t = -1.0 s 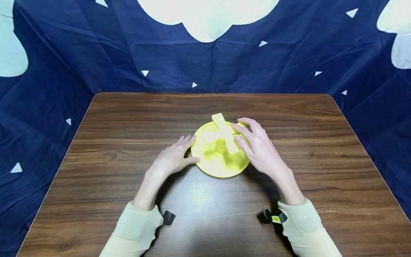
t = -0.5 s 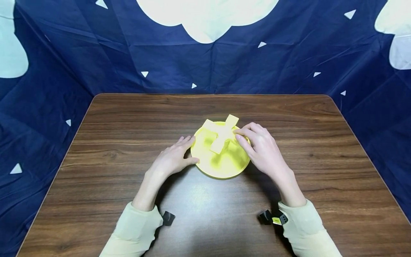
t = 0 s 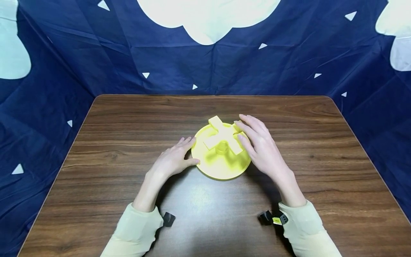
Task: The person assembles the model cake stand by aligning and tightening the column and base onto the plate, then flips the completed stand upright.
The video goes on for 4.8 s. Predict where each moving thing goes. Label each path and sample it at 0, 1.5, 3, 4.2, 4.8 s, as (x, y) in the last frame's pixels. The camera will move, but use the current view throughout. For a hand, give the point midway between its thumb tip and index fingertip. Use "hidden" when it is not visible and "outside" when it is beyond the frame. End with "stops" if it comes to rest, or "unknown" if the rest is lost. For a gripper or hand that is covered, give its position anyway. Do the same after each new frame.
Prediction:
right hand: (231, 131) (223, 141) (214, 144) (242, 136) (239, 140)

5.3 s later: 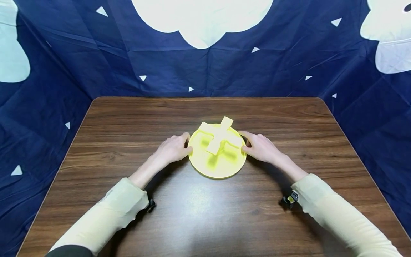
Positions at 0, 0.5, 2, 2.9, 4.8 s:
yellow round cake stand plate: (217, 151) (217, 152) (219, 133) (220, 123) (221, 118)
yellow cross-shaped base with column: (221, 134) (221, 134) (226, 122) (227, 139) (219, 146)
left hand: (183, 147) (184, 147) (184, 127) (187, 122) (185, 118)
right hand: (234, 140) (235, 140) (240, 124) (242, 121) unknown

